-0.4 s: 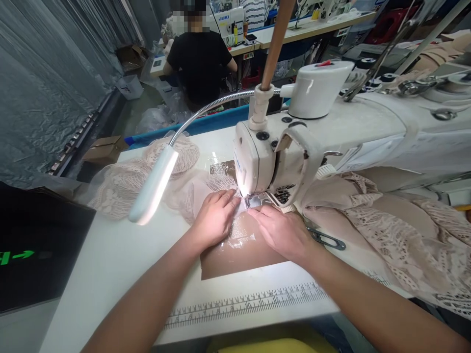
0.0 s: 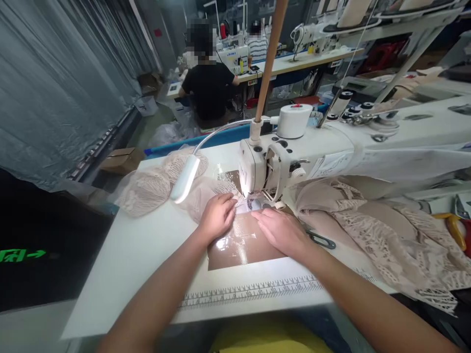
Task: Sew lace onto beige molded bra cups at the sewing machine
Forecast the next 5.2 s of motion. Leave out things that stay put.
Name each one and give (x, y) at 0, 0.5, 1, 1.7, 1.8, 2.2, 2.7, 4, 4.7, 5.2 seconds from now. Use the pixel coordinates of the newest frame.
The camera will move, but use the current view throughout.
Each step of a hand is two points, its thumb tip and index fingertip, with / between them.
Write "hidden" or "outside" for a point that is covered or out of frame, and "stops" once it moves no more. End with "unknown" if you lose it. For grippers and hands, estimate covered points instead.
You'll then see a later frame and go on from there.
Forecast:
beige lace-covered bra cup: (215, 196) (236, 238) (239, 248) (240, 264) (240, 265) (243, 268) (245, 266) (247, 274) (255, 262) (253, 269)
black thread snips: (319, 239) (300, 230) (316, 233) (263, 232) (260, 232) (261, 231) (263, 229) (258, 233) (267, 228) (267, 233)
left hand: (233, 209)/(238, 202) (252, 282)/(268, 273) (236, 223)/(234, 203) (242, 235)/(246, 233) (243, 236)/(248, 235) (247, 239)/(250, 239) (223, 238)/(215, 239) (252, 241)/(246, 247) (218, 240)/(218, 236) (233, 234)/(234, 226)
right hand: (264, 221)/(252, 216) (313, 236)/(296, 225) (319, 234)/(302, 220) (256, 234)/(246, 225) (254, 234)/(245, 227) (252, 232)/(247, 231) (251, 233)/(254, 236) (251, 235)/(250, 237) (262, 237)/(267, 240) (262, 239)/(268, 243)

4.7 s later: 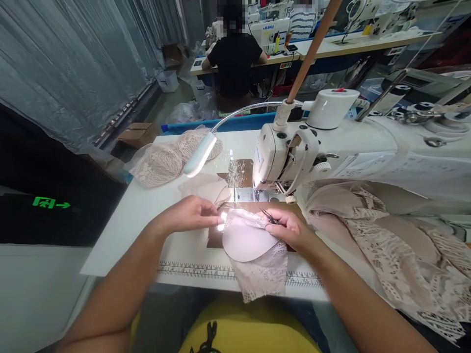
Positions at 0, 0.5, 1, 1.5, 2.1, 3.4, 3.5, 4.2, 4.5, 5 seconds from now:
beige lace-covered bra cup: (254, 247) (250, 254) (249, 247) (287, 265) (280, 256) (279, 261) stops
beige lace-covered bra cup: (205, 188) (205, 188) (210, 192) (214, 230) (216, 246) (211, 236) (209, 235) (218, 240) (218, 238) (220, 241)
black thread snips: (272, 219) (271, 224) (251, 246) (268, 217) (257, 215) (254, 223) (251, 211) (255, 209) (251, 214) (245, 216)
left hand: (222, 221)/(222, 218) (237, 219)/(239, 212) (219, 195)/(218, 174) (231, 204)/(230, 206) (242, 220)/(240, 221) (218, 219)/(221, 217) (219, 216)/(222, 214) (238, 218)/(237, 220) (237, 214)/(235, 218) (242, 217)/(240, 221)
right hand: (265, 226)/(270, 230) (265, 228)/(270, 233) (260, 242)/(244, 242) (255, 222)/(252, 215) (245, 214)/(246, 217) (243, 221)/(249, 229) (242, 216)/(245, 225) (245, 210)/(242, 204) (246, 212)/(244, 211) (241, 216)/(241, 218)

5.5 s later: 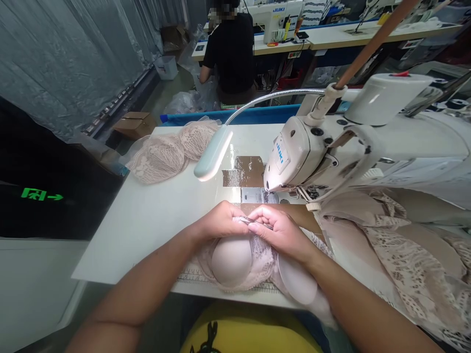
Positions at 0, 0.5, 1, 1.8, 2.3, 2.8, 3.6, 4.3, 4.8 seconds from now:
beige lace-covered bra cup: (298, 278) (298, 278) (308, 276) (194, 138) (205, 138) stops
beige lace-covered bra cup: (233, 258) (234, 255) (231, 255) (151, 159) (159, 157) stops
black thread snips: (252, 223) (269, 220) (313, 238) hidden hidden (448, 258) outside (415, 264) hidden
beige bra cup with lace: hidden hidden hidden hidden hidden hidden (447, 240) outside (234, 351)
beige bra cup with lace: hidden hidden hidden hidden hidden hidden (402, 223) (223, 269) (230, 273)
left hand: (255, 231)/(235, 230) (248, 212)/(253, 218) (229, 193)/(240, 205) (131, 156)/(138, 155) (176, 168)/(170, 150) unknown
right hand: (250, 224)/(250, 224) (255, 222)/(254, 212) (299, 242)/(305, 239) (196, 160)/(190, 158) (244, 210)/(226, 203) (430, 256)/(429, 241) outside (413, 260)/(389, 234) (285, 336)/(257, 290)

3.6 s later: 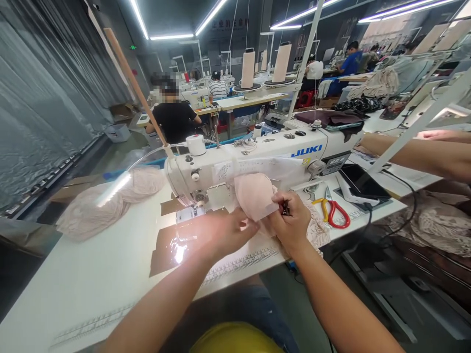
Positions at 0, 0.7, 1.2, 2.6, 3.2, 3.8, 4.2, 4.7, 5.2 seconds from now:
black thread snips: (285, 208) (271, 220) hidden (248, 236) stops
beige bra cup with lace: (255, 199) (142, 326) (141, 330) (197, 306) (186, 296) (176, 285) (164, 309) (168, 272) (175, 252)
beige bra cup with lace: (255, 199) (153, 281) (164, 282) (184, 238) (110, 262) stops
left hand: (259, 225)/(260, 217) (121, 279)/(138, 264) (147, 308)/(165, 268) (178, 260)/(182, 250) (146, 304)/(150, 259) (159, 314)/(178, 293) (160, 300)/(177, 271) (165, 251)/(157, 276) (145, 265)/(178, 247)
right hand: (271, 203)/(270, 200) (260, 217)/(254, 208) (165, 286)/(165, 276) (192, 296)/(199, 292) unknown

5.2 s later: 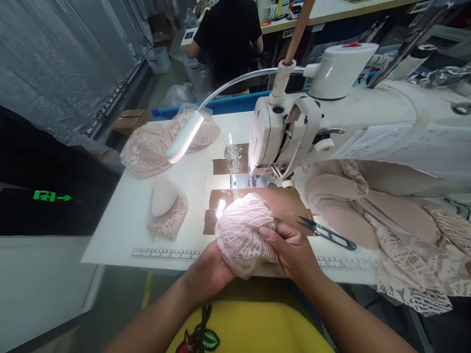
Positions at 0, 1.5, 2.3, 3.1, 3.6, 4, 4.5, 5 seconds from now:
beige bra cup with lace: (246, 233) (228, 261) (230, 265) (221, 203) (235, 210) (231, 194) (230, 191) (227, 186)
left hand: (217, 243)/(245, 226) (226, 236)/(227, 243) (234, 239)/(235, 244) (242, 195)/(239, 204) (252, 204)/(252, 206) (253, 192)/(258, 189) (247, 190)/(256, 184) (242, 188)/(245, 176)
right hand: (261, 230)/(262, 241) (230, 238)/(239, 248) (236, 235)/(244, 243) (273, 201)/(269, 206) (269, 207)/(258, 205) (272, 200)/(256, 191) stops

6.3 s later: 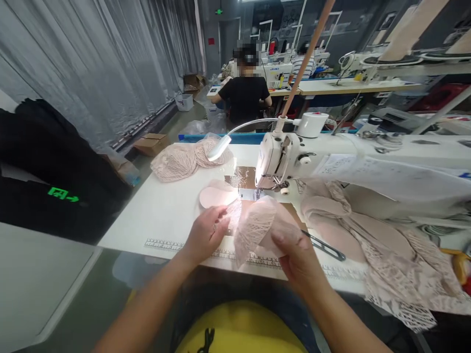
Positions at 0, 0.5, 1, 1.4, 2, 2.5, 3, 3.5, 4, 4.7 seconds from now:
beige bra cup with lace: (221, 203) (182, 206) stops
beige bra cup with lace: (265, 230) (293, 235) (251, 251) (254, 282) (245, 268) (244, 258) (243, 280) (249, 266) (253, 264) (251, 251)
left hand: (231, 219)/(234, 210) (209, 239)/(204, 211) (214, 249)/(222, 247) (237, 277)/(237, 229) (225, 250)/(229, 239) (250, 283)/(253, 255) (238, 278)/(237, 240) (248, 270)/(246, 266) (251, 246)/(249, 254) (246, 216)/(241, 225)
right hand: (271, 229)/(264, 219) (281, 264)/(276, 260) (281, 253)/(285, 258) (257, 277)/(257, 275) (281, 240)/(263, 250) (259, 251)/(264, 257) (251, 274)/(245, 272) (253, 250)/(261, 262) (256, 240)/(257, 243) (261, 220)/(260, 227)

